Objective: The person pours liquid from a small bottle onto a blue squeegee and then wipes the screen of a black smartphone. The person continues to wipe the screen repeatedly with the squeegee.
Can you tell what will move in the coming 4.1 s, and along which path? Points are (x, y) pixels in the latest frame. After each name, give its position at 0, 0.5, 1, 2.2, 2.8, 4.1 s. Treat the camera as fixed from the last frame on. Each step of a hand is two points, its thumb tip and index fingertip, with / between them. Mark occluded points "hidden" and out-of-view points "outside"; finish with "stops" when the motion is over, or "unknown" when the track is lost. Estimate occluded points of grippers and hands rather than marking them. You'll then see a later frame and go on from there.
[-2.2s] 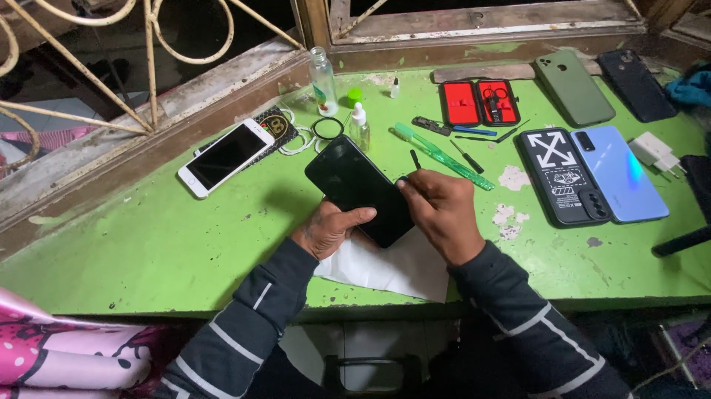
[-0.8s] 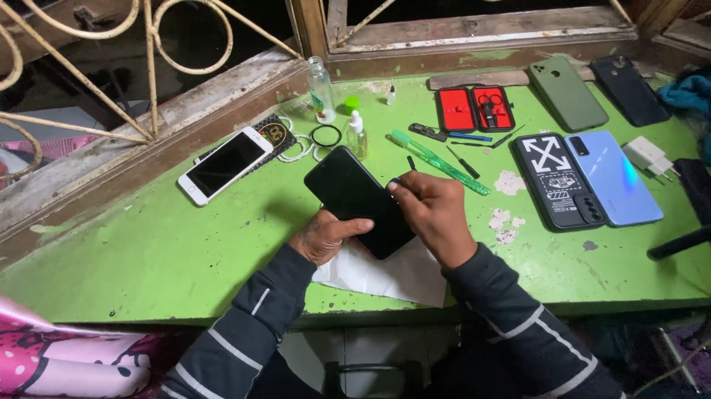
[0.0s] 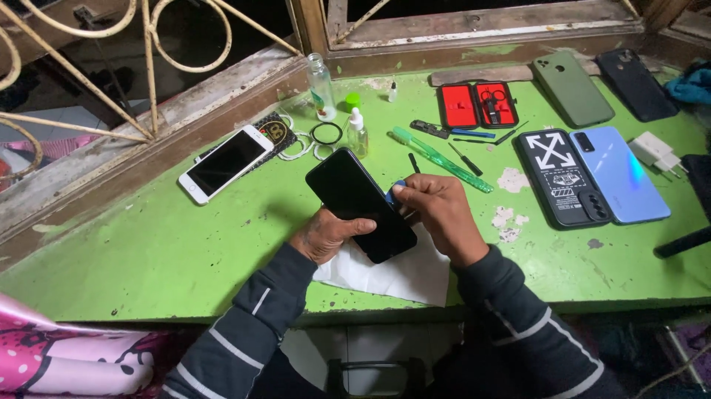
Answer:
small blue squeegee pick: (396, 192) (392, 192) (390, 187) (383, 188) (396, 207) (377, 155)
left hand: (369, 227)/(367, 195) (370, 218)/(367, 188) (372, 218)/(368, 188) (376, 223)/(372, 193) (371, 212)/(367, 185) (382, 219)/(376, 187)
right hand: (392, 188)/(399, 204) (394, 190)/(392, 205) (391, 186)/(393, 204) (383, 183)/(387, 206) (397, 206)/(400, 219) (377, 154)/(377, 175)

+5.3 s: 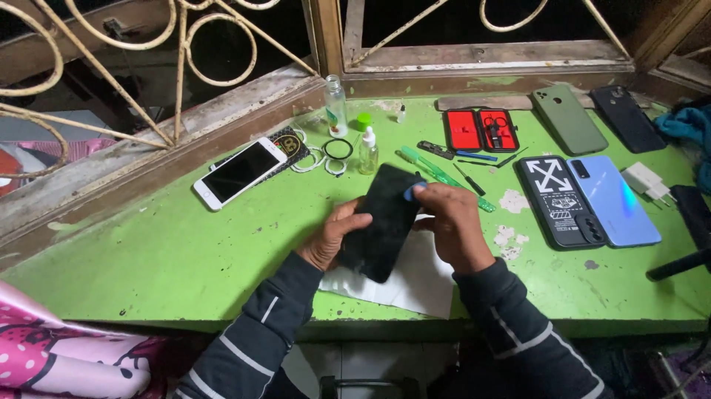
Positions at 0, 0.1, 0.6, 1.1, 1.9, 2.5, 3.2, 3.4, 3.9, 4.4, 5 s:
black smartphone: (382, 223) (389, 209) (396, 200) (393, 205) (384, 207) (383, 214) (385, 218) (385, 219) (389, 222) stops
small blue squeegee pick: (413, 191) (429, 187) (461, 186) (459, 191) (427, 206) (394, 175) (384, 172) (383, 175) (388, 176) stops
left hand: (381, 215)/(388, 192) (365, 212)/(372, 195) (375, 220)/(378, 203) (373, 214)/(371, 210) (360, 210)/(375, 218) (374, 221)/(381, 221) (378, 220)/(384, 219) (376, 222)/(382, 219) (377, 224)/(385, 221) (380, 225)/(386, 227) (381, 223)/(384, 235)
right hand: (412, 186)/(416, 203) (431, 183)/(432, 200) (465, 183)/(460, 192) (460, 188)/(458, 198) (430, 205)/(427, 219) (391, 179)/(395, 187) (386, 172)/(385, 179) (384, 176)/(383, 182) (393, 176)/(393, 185) (388, 178)/(397, 192) (388, 181)/(397, 194)

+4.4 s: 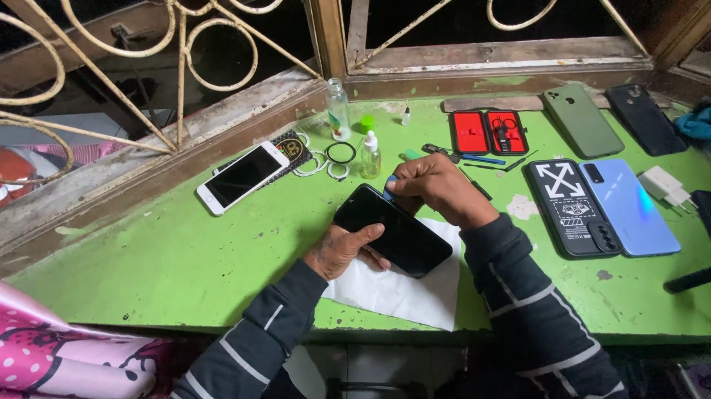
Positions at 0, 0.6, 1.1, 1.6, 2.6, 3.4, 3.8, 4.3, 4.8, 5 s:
black smartphone: (392, 231) (393, 230) (390, 228) (387, 229) (385, 216) (390, 222) (385, 223) stops
small blue squeegee pick: (390, 186) (393, 186) (399, 192) (407, 201) (416, 198) (418, 213) (411, 214) hidden hidden hidden
left hand: (383, 231)/(389, 233) (384, 229)/(387, 241) (376, 228)/(383, 229) (369, 230)/(376, 229) (373, 218)/(379, 216) (410, 204)/(367, 200) stops
right hand: (390, 184)/(399, 199) (390, 187)/(399, 201) (400, 195)/(404, 203) (408, 201)/(410, 212) (419, 204)/(414, 203) (425, 216)/(422, 218) (418, 218)/(417, 222) (416, 218)/(426, 233) (407, 233)/(421, 236) (413, 225)/(426, 239)

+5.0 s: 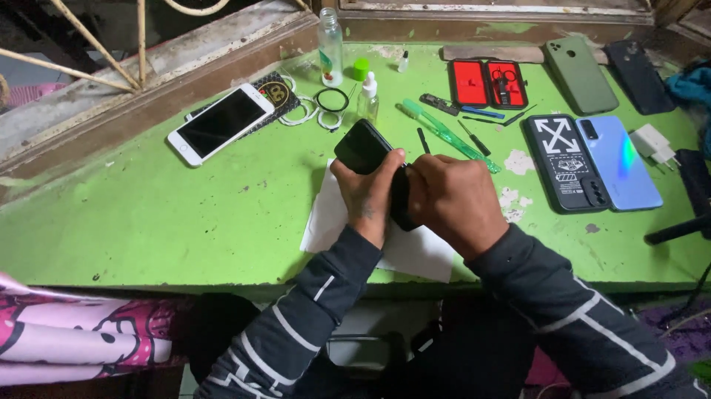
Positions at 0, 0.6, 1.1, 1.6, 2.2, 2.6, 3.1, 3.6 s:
small blue squeegee pick: hidden (420, 163) (427, 184) (437, 192) (447, 204) (448, 206) (451, 216) (450, 217)
right hand: (416, 173)/(429, 187) (426, 165)/(424, 173) (433, 189)/(439, 202) (440, 197)/(438, 209) (446, 209)/(443, 221) (445, 210)/(443, 223) (450, 214)/(446, 222) (451, 216)/(447, 217)

